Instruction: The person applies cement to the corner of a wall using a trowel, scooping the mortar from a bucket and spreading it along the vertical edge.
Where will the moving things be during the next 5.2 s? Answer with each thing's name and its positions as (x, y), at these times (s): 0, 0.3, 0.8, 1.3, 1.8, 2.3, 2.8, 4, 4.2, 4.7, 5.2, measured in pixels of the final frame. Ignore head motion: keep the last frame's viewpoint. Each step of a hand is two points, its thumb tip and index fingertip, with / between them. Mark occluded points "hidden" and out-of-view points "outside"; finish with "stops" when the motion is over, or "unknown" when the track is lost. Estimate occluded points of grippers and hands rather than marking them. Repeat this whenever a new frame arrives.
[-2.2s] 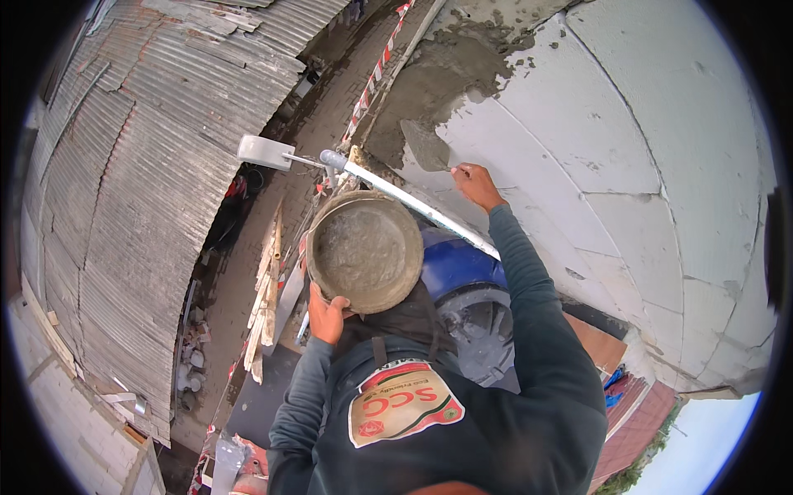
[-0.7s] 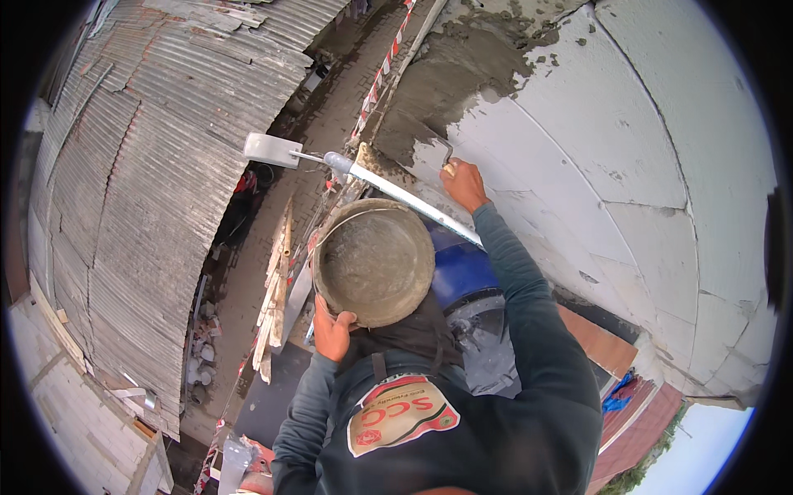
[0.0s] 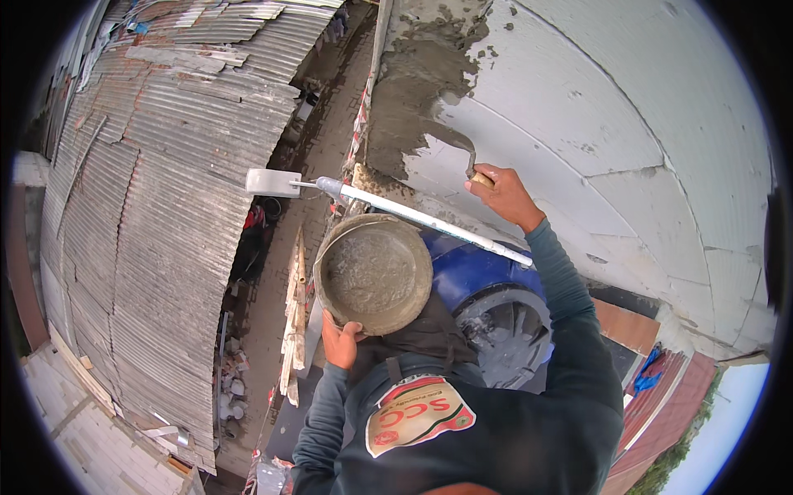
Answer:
trowel with wooden handle: (460, 142) (416, 149) (445, 128) (450, 147) (407, 147) (452, 101) (497, 103) (420, 264) (441, 151) (447, 136) (448, 98)
left hand: (355, 324)/(340, 302) (356, 324)/(343, 302) (356, 322)/(343, 301) (355, 322)/(341, 300) (354, 323)/(340, 303) (357, 316)/(342, 292) (357, 310)/(342, 287) (357, 314)/(340, 289) (359, 311)/(346, 293) (363, 309)/(347, 292) (365, 306)/(348, 290)
right hand: (466, 186)/(470, 177) (428, 180)/(434, 177) (448, 166)/(456, 160) (460, 184)/(464, 179) (416, 173)/(422, 169) (457, 148)/(464, 139) (520, 175)/(521, 156) (454, 251)/(458, 268) (480, 141)/(475, 167) (470, 164)/(477, 168) (457, 141)/(474, 134)

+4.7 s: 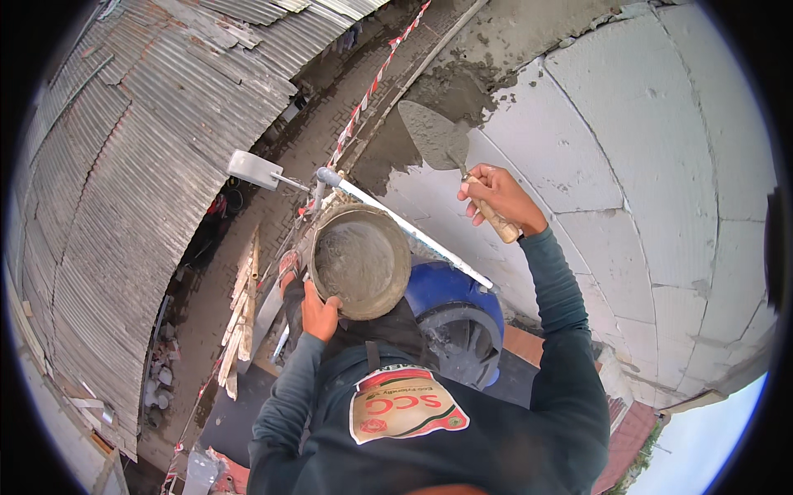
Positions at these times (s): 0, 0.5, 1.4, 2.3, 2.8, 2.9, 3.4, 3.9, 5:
trowel with wooden handle: (450, 153) (455, 124) (473, 134) (479, 115) (431, 144) (429, 137) (463, 121) (474, 122) (482, 171)
right hand: (465, 180)/(467, 185) (455, 161)/(468, 159) (471, 173)/(472, 182) (484, 147)/(483, 157) (436, 175)/(443, 177) (431, 168)/(439, 172) (461, 145)/(469, 161) (474, 170)/(476, 166) (506, 218)/(506, 204)

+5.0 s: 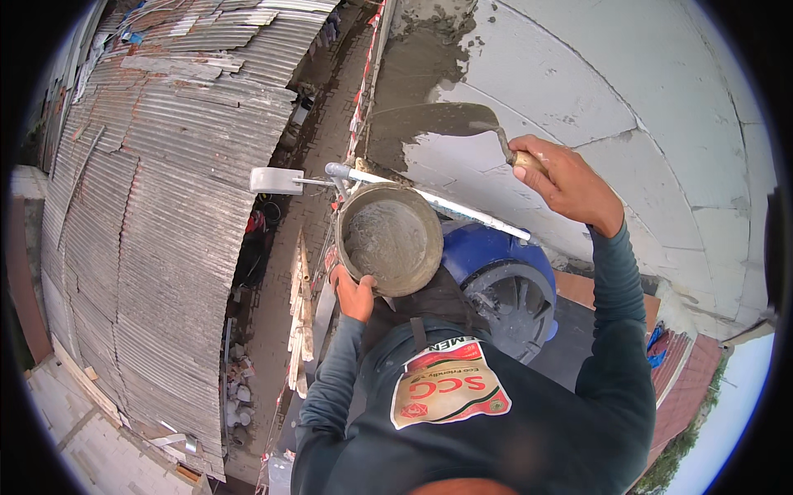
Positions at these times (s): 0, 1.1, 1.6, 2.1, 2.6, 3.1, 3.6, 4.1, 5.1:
trowel with wooden handle: (477, 125) (426, 229) (577, 47) (424, 200) (412, 254) (419, 245) (605, 7) (520, 87) (405, 215)
right hand: (514, 169)/(513, 153) (463, 227)/(472, 246) (621, 44)/(611, 83) (444, 226)/(450, 215) (435, 257)/(448, 264) (460, 246)/(466, 255) (638, 10)/(628, 40) (551, 94)/(553, 117) (434, 227)/(434, 216)

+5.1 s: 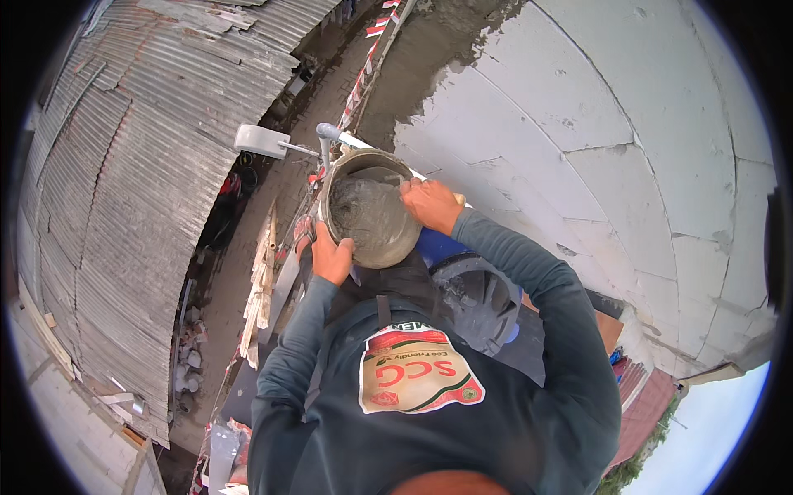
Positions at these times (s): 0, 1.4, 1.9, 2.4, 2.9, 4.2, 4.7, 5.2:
trowel with wooden handle: (384, 188) (391, 217) (515, 72) (469, 108) (504, 78) (471, 89) (520, 62) (460, 70)
left hand: (345, 243)/(333, 225) (338, 248)/(325, 228) (338, 242)/(326, 228) (338, 243)/(322, 223) (339, 240)/(316, 219) (343, 242)/(330, 224) stops
right hand: (411, 205)/(413, 194) (422, 225)/(430, 239) (554, 69)/(547, 94) (491, 115)/(494, 136) (545, 111)/(537, 129) (494, 103)/(492, 116) (554, 109)/(553, 107) (490, 77)/(477, 95)

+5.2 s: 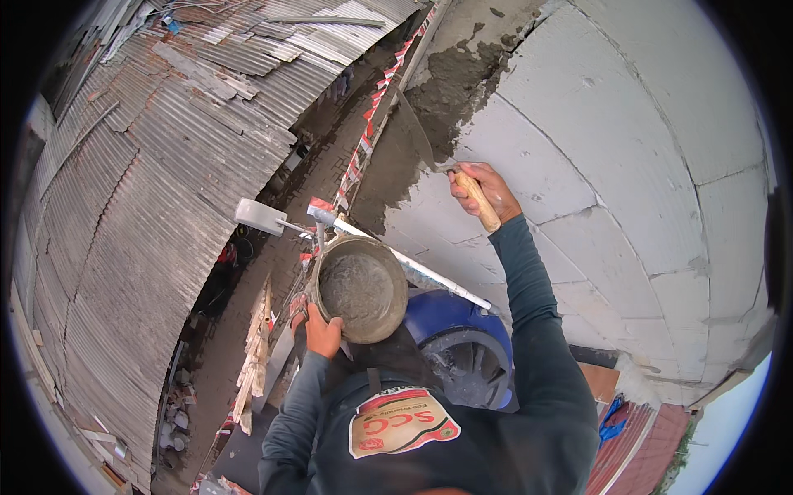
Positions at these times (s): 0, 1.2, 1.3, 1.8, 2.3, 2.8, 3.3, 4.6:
trowel with wooden handle: (437, 161) (493, 98) (494, 100) (443, 159) (529, 123) (400, 247) (409, 147) (387, 244)
right hand: (463, 165)/(453, 182) (492, 137)/(498, 139) (505, 138)/(511, 138) (449, 197)/(458, 187) (531, 181)/(540, 171) (413, 282)/(419, 273) (419, 172)/(421, 176) (418, 265)/(421, 255)

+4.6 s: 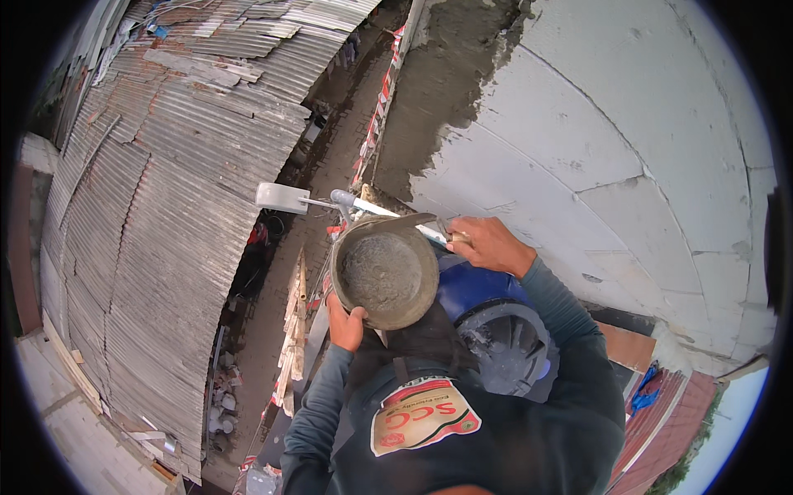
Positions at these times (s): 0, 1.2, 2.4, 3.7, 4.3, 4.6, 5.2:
trowel with wooden handle: (415, 223) (426, 229) (465, 120) (455, 152) (552, 96) (430, 264) (517, 120)
right hand: (451, 244)/(454, 232) (447, 209)/(450, 229) (469, 147)/(480, 145) (465, 191)/(471, 180) (560, 165)/(565, 154) (459, 288)/(463, 277) (556, 138)/(545, 157)

